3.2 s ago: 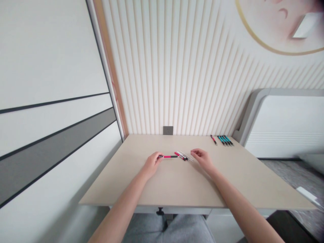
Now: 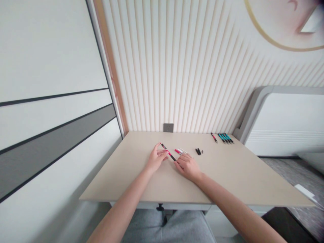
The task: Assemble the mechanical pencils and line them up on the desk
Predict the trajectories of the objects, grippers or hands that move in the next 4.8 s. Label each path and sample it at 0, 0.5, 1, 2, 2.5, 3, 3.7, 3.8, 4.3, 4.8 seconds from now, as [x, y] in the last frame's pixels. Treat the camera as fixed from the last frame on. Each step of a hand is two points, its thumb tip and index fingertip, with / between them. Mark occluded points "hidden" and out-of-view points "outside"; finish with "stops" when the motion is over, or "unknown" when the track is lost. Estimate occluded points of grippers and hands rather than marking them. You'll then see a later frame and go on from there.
pink and black mechanical pencil: [169, 153] [168, 157] [170, 162] [170, 157] [170, 155] [219, 138] [216, 137] stops
left hand: [168, 152]/[161, 143] [171, 159]/[166, 144] [173, 164]/[172, 148] [172, 159]/[165, 143] [172, 156]/[163, 141] [164, 150]/[166, 150] [149, 144]/[149, 145] [149, 145]/[149, 146] [151, 148]/[152, 150] [152, 154]/[156, 153]
right hand: [176, 163]/[177, 166] [180, 163]/[180, 166] [184, 159]/[183, 164] [181, 163]/[181, 166] [176, 166]/[176, 165] [223, 144]/[223, 147] [220, 143]/[221, 145] [221, 143]/[221, 145] [221, 142]/[221, 143] [203, 145]/[201, 144]

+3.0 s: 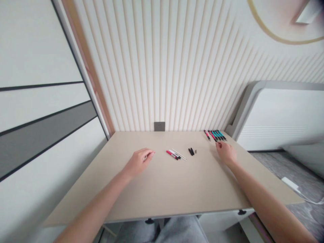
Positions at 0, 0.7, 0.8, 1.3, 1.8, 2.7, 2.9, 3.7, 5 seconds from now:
black pencil grip section: [190, 152] [190, 152] [190, 152] [190, 152] [190, 152] [190, 152] [190, 152] [190, 152] [184, 149]
left hand: [153, 155]/[155, 155] [136, 147]/[136, 149] [137, 148]/[137, 149] [139, 152]/[141, 153] [140, 159]/[145, 157] [140, 160]/[142, 161] [141, 160]/[142, 161] [140, 158]/[141, 160] [145, 153]/[147, 154]
right hand: [216, 143]/[216, 146] [213, 141]/[214, 143] [214, 142]/[214, 144] [214, 141]/[214, 142] [197, 146]/[194, 144] [199, 149]/[196, 148] [198, 149]/[195, 148] [194, 151]/[192, 151] [186, 151]/[183, 151]

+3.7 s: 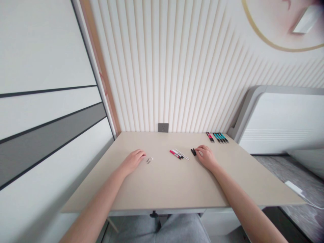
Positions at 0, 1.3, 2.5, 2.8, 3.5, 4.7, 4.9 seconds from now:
black pencil grip section: [193, 152] [187, 149] [189, 153] [189, 153] [189, 152] [170, 161] [169, 162]
left hand: [145, 156]/[146, 158] [151, 152]/[152, 152] [146, 156]/[147, 156] [147, 156]/[147, 157] [149, 159]/[147, 160] [163, 161]/[164, 162] [164, 162]/[165, 162]
right hand: [197, 151]/[195, 151] [189, 151]/[186, 151] [199, 151]/[197, 151] [193, 154]/[192, 155] [193, 154]/[191, 153] [175, 163]/[173, 161] [175, 164]/[172, 162]

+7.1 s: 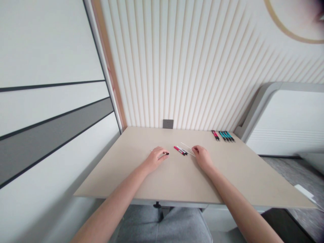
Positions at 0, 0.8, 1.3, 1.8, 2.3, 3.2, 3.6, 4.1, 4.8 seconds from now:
black pencil grip section: [166, 154] [169, 159] [169, 159] [169, 158] [169, 158] [165, 157] [167, 157] [152, 142] [148, 141]
thin white lead tube: [188, 147] [181, 150] [181, 150] [180, 152] [181, 150] [173, 157] [173, 157] [156, 139] [152, 138]
left hand: [168, 156]/[169, 155] [172, 162]/[170, 160] [172, 161]/[171, 160] [171, 162]/[171, 160] [171, 161]/[171, 159] [169, 159]/[169, 159] [169, 160]/[171, 158] [153, 145]/[155, 142] [149, 143]/[151, 141]
right hand: [194, 149]/[192, 149] [177, 155]/[176, 154] [177, 156]/[175, 155] [177, 155]/[174, 156] [179, 153]/[177, 157] [177, 157]/[176, 157] [176, 157]/[176, 159] [179, 154]/[177, 156] [155, 156]/[152, 156]

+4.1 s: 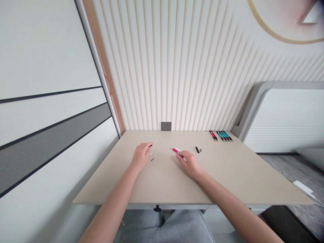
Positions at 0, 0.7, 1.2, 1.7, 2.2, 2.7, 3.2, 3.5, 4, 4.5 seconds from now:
thin white lead tube: [154, 142] [150, 141] [160, 147] [153, 142] [152, 142] [152, 141] [150, 141] [149, 140] [150, 142] [152, 145]
pink pencil barrel: [176, 151] [176, 151] [176, 151] [177, 153] [176, 151] [177, 148] [182, 144] [181, 145] [180, 147] [176, 151]
left hand: [151, 148]/[154, 146] [148, 147]/[150, 144] [155, 152]/[158, 150] [149, 148]/[152, 145] [148, 148]/[150, 144] [148, 147]/[150, 143] [148, 147]/[149, 144] [147, 147]/[148, 138] [147, 151]/[152, 149] [147, 153]/[153, 153]
right hand: [177, 156]/[175, 158] [153, 160]/[151, 159] [180, 152]/[181, 153] [179, 154]/[180, 155] [179, 152]/[179, 153] [180, 150]/[178, 148] [182, 147]/[182, 144] [181, 149]/[181, 146] [180, 150]/[178, 147] [180, 151]/[175, 150]

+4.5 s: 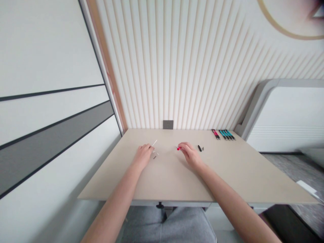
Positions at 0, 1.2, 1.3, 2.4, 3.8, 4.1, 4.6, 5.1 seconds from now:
thin white lead tube: [154, 143] [165, 147] [166, 147] [166, 145] hidden hidden hidden hidden
pink pencil barrel: [180, 148] [172, 153] [172, 154] [179, 147] [171, 155] stops
left hand: [150, 150]/[155, 151] [164, 154]/[164, 155] [165, 155]/[165, 156] [161, 152]/[164, 148] [165, 157]/[168, 154] [166, 158]/[169, 156] stops
right hand: [182, 149]/[177, 148] [176, 156]/[172, 153] [176, 156]/[171, 154] [180, 151]/[177, 149] [176, 157]/[171, 155] [176, 156]/[171, 154] [175, 156]/[170, 155] [175, 156]/[171, 156]

